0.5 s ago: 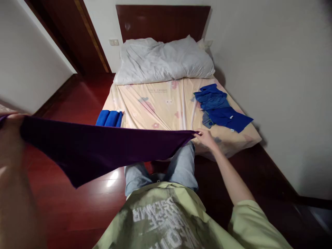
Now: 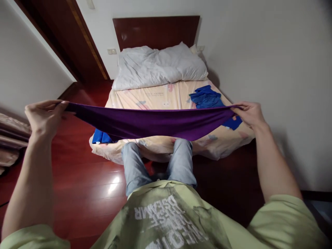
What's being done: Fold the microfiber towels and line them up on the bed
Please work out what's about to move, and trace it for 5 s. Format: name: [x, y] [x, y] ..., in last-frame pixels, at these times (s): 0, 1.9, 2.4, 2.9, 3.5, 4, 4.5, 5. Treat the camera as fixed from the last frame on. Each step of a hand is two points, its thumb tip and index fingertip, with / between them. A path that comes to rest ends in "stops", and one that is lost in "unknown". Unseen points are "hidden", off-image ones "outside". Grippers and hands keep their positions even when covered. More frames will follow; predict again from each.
purple microfiber towel: [155, 123] [156, 122] [157, 124] [157, 125] [158, 127] [158, 130] [158, 125] [157, 125]
left hand: [69, 103]/[65, 102] [119, 138]/[119, 138] [120, 142]/[120, 142] [121, 134]/[123, 135] [130, 116]/[129, 114] [130, 113]/[124, 114] [131, 113]/[128, 112] [139, 117]/[134, 113]
right hand: [226, 108]/[230, 107] [191, 129]/[194, 130] [195, 134]/[196, 134] [192, 128]/[192, 127] [187, 112]/[187, 111] unknown

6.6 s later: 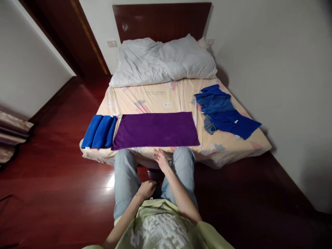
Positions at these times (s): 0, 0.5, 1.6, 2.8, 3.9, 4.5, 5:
left hand: [154, 187]/[157, 187] [155, 187]/[158, 186] [156, 150]/[155, 145] [160, 155]/[157, 144] [161, 153]/[156, 147] [161, 154]/[155, 147] [158, 150]/[157, 146]
right hand: [158, 150]/[158, 149] [157, 147]/[158, 148] [158, 147]/[157, 148] [160, 148]/[160, 149] [155, 116]/[154, 115] [156, 109]/[155, 109] [154, 108]/[156, 107]

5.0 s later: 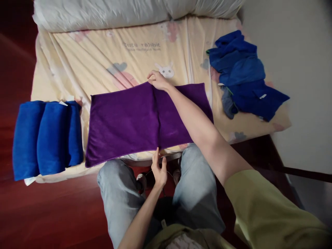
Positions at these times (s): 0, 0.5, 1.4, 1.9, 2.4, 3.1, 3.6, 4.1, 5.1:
purple microfiber towel: [153, 119] [171, 122] hidden hidden hidden [179, 224] [137, 44] [145, 119] [145, 122]
left hand: [164, 157]/[158, 148] [128, 178]/[124, 164] unknown
right hand: [144, 80]/[147, 78] outside unknown

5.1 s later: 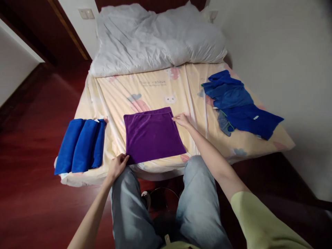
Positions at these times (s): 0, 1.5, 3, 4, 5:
left hand: [129, 155]/[127, 159] [127, 113]/[123, 111] [128, 157]/[130, 149] [128, 130]/[122, 126] [128, 117]/[125, 115]
right hand: [170, 119]/[172, 119] [167, 109]/[167, 106] [184, 146]/[180, 138] [172, 125]/[173, 122] [166, 110]/[167, 108]

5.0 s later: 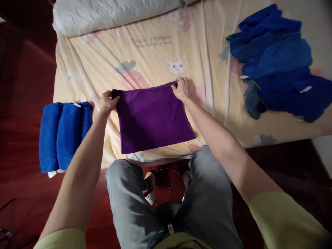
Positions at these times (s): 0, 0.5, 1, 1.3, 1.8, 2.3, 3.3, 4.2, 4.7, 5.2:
purple microfiber towel: [153, 118] [153, 118] [153, 116] [153, 114] [152, 115] [152, 115] [155, 124] [157, 135] [158, 136] [158, 139]
left hand: [119, 97]/[115, 95] [121, 99]/[119, 94] [120, 94]/[116, 90] [127, 89]/[120, 80] [138, 96]/[130, 87] [138, 122]/[134, 110] [127, 155]/[128, 144] [125, 156]/[129, 149] [124, 154]/[127, 149] [123, 151]/[125, 146]
right hand: [169, 85]/[171, 81] [167, 83]/[170, 81] [169, 79]/[172, 78] [167, 83]/[169, 76] [157, 94]/[159, 84] [173, 106]/[173, 94] [192, 142]/[187, 132] [195, 146]/[189, 139] [193, 143]/[192, 133] [191, 138]/[193, 130]

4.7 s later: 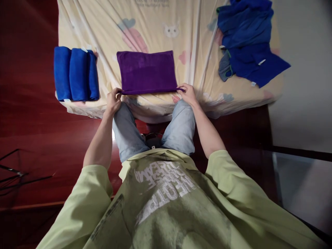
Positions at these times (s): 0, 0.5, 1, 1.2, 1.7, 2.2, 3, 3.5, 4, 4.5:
left hand: [122, 93]/[124, 91] [121, 92]/[122, 91] [122, 94]/[122, 92] [121, 94]/[122, 92] [121, 94]/[121, 92] [120, 93]/[121, 92] [129, 100]/[133, 93] [126, 101]/[131, 91] [124, 98]/[129, 90] [123, 96]/[128, 90]
right hand: [174, 89]/[174, 84] [172, 87]/[175, 84] [175, 89]/[176, 86] [174, 89]/[177, 87] [174, 89]/[177, 87] [176, 89]/[177, 87] [171, 95]/[168, 90] [172, 97]/[167, 89] [173, 95]/[168, 87] [175, 92]/[170, 86]

